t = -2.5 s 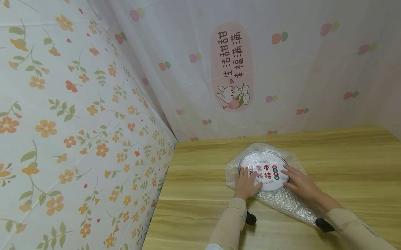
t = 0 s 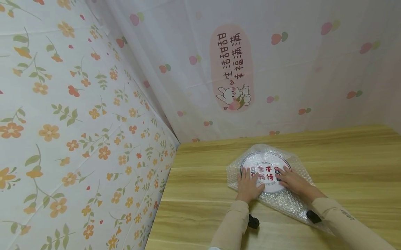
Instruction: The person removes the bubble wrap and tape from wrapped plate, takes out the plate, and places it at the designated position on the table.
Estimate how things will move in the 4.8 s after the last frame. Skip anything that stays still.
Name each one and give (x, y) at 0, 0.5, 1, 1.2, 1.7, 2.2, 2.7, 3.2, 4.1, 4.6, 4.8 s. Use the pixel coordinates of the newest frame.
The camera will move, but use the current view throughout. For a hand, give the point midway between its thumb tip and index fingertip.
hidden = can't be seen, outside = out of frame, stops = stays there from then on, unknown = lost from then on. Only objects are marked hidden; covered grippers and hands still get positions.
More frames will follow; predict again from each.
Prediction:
left hand: (264, 179) (263, 182) (261, 183) (261, 183) (258, 181) (258, 179) stops

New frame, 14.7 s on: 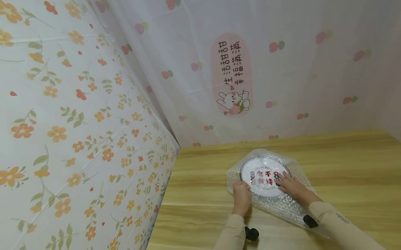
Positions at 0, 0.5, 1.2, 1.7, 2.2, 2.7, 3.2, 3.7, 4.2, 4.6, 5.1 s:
strip of clear tape: (250, 187) (250, 189) (249, 189) (249, 190) (249, 190) (248, 191) (248, 191) (247, 192) (246, 194) (245, 195) (243, 199)
left hand: (251, 189) (251, 191) (251, 189) (249, 192) (248, 195) (247, 197) (247, 198) (247, 197) (246, 198) (245, 200) (244, 202)

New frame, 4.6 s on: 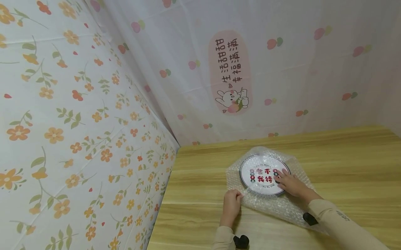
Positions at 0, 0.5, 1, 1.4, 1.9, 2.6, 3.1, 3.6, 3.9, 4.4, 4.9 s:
strip of clear tape: (244, 193) (242, 197) (241, 199) (241, 201) (237, 203) (234, 202) (234, 200) (233, 199) (233, 202) stops
left hand: (244, 198) (243, 200) (243, 201) (243, 202) (240, 206) (238, 208) (237, 207) (237, 209) (238, 210) (235, 208) (236, 204)

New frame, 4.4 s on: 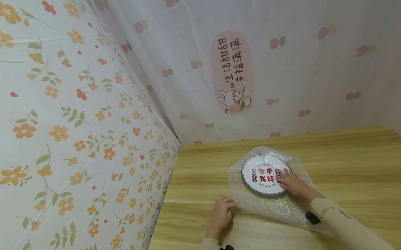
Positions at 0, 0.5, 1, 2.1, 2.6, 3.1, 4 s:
left hand: (237, 207) (238, 203) (237, 202) (240, 206) (246, 221) (248, 227) (248, 227)

